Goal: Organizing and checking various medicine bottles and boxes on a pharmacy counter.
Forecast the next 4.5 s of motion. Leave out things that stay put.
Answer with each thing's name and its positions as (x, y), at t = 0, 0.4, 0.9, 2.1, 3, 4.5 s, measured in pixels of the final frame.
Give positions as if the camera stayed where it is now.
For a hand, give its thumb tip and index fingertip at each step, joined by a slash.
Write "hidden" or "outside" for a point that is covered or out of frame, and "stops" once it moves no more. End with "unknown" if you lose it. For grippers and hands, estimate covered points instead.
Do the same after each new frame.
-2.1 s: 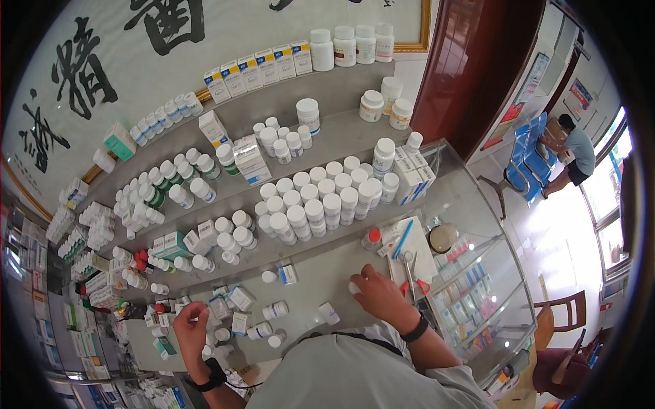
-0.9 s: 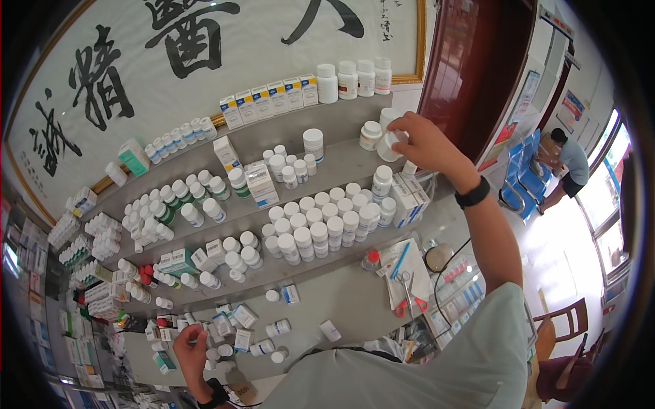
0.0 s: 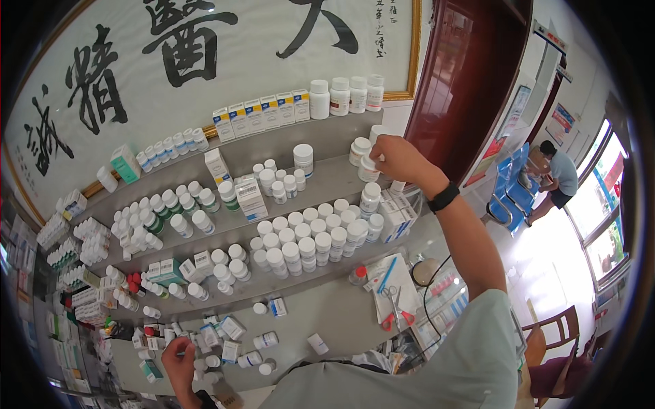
left hand: (190, 345)/(187, 340) (192, 343)/(189, 339) (195, 342)/(191, 337) (196, 345)/(192, 339) (195, 350)/(190, 345) (180, 358)/(175, 353)
right hand: (380, 161)/(375, 158) (377, 165)/(377, 159) (377, 168)/(376, 159) (377, 166)/(376, 157) (378, 165)/(376, 157) (387, 151)/(384, 141)

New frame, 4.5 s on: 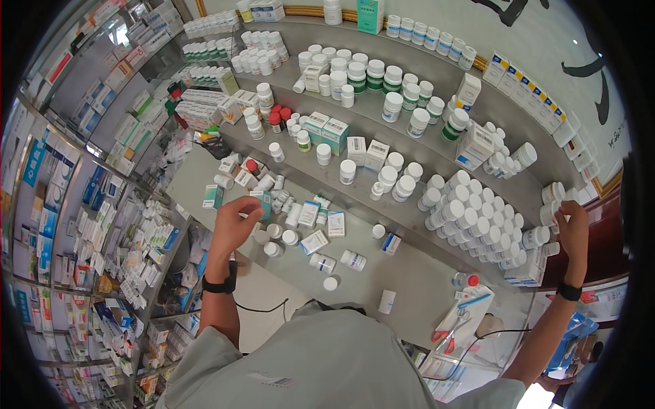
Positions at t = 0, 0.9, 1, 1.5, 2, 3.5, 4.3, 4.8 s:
white pill bottle with printed label: (348, 172) (348, 172) (348, 172) (348, 172) (348, 172) (346, 173) (340, 171) (302, 156)
left hand: (260, 210)/(259, 202) (291, 215)/(295, 204) (293, 215)/(297, 204) (296, 220)/(301, 205) (298, 222)/(303, 205) (349, 155)/(349, 144) (342, 178)/(339, 159) (304, 161)/(299, 146)

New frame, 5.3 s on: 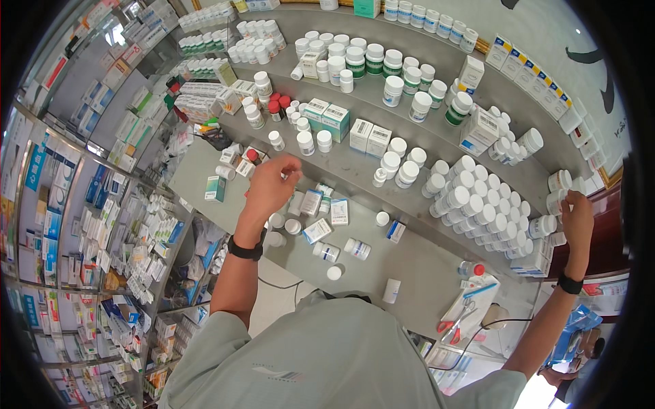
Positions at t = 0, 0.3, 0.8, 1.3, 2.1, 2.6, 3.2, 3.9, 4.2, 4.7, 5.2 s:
white and blue medicine box: (311, 202) (311, 202) (314, 203) (322, 180) (342, 164) (369, 156) stops
white and blue medicine box: (339, 212) (339, 212) (339, 212) (339, 212) (339, 212) (339, 212) (339, 212) (344, 207) (338, 166) (345, 152) (351, 148)
left hand: (299, 174)/(297, 165) (302, 202)/(303, 188) (306, 209)/(312, 196) (323, 193)/(310, 166) (343, 157)/(330, 155) (365, 169)/(352, 145) (332, 186)/(332, 173) (338, 218)/(332, 197) (333, 169)/(325, 162) (334, 151)/(326, 154) (341, 155)/(334, 151)

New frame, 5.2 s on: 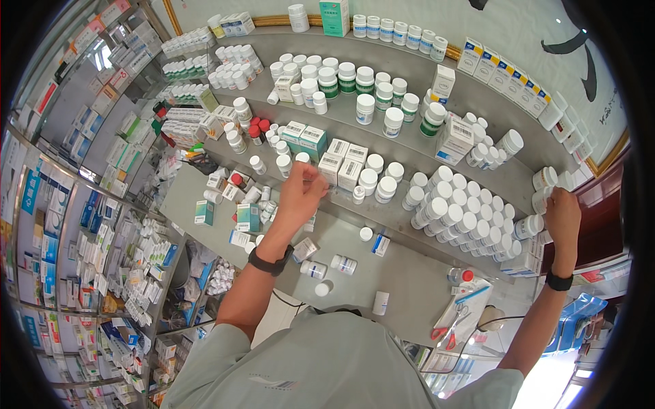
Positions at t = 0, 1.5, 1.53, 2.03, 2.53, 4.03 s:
white and blue medicine box: (304, 249) (312, 246) (313, 246) (311, 226) (325, 186) (355, 185)
left hand: (321, 175)/(314, 171) (313, 253)/(319, 243) (315, 253)/(321, 244) (309, 236)/(304, 220) (325, 192)/(315, 177) (226, 227)/(226, 217)
right hand: (553, 197)/(555, 198) (441, 323)/(450, 310) (434, 325)/(443, 314) (423, 328)/(433, 316) (435, 333)/(444, 320) (356, 323)/(367, 315)

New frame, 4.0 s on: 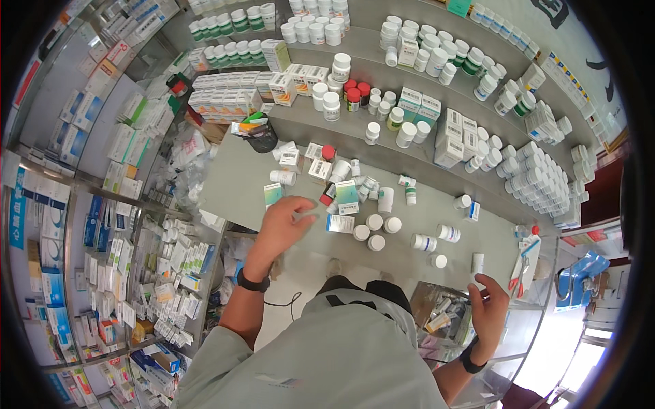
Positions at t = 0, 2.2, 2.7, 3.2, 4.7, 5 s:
left hand: (308, 214)/(306, 203) (307, 231)/(303, 222) (331, 230)/(329, 220) (330, 238)/(327, 227) (315, 251)/(311, 236) (311, 251)/(307, 238)
right hand: (473, 287)/(478, 277) (488, 195)/(496, 183) (493, 257)/(497, 253) (458, 249)/(461, 242) (469, 168)/(470, 158) (468, 169)/(473, 162)

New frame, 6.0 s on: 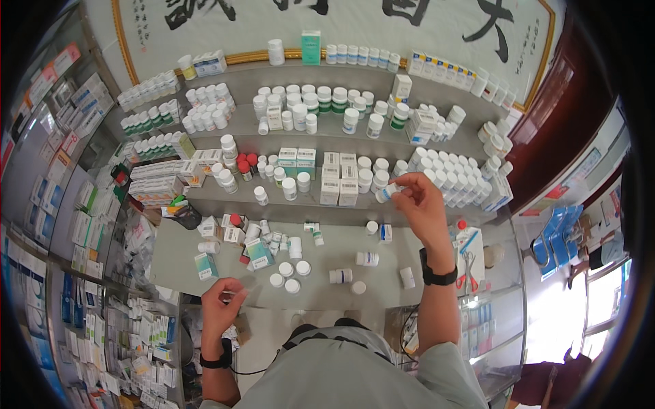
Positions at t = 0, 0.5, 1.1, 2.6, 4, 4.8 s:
small white bottle with light blue label: (387, 192) (399, 82) (329, 58) hidden (320, 54) (320, 54)
white bottle with dark blue label: (367, 259) (367, 259) (367, 259) (367, 259) (369, 195) (362, 194)
left hand: (243, 290)/(238, 281) (225, 285)/(218, 275) (214, 283)/(205, 270) (255, 268)/(251, 257) (233, 296)/(229, 290) (240, 287)/(237, 282)
right hand: (396, 196)/(396, 182) (401, 80)/(408, 70) (332, 55)/(333, 49) (430, 261)/(435, 256) (361, 203)/(377, 188) (335, 275)/(331, 267)

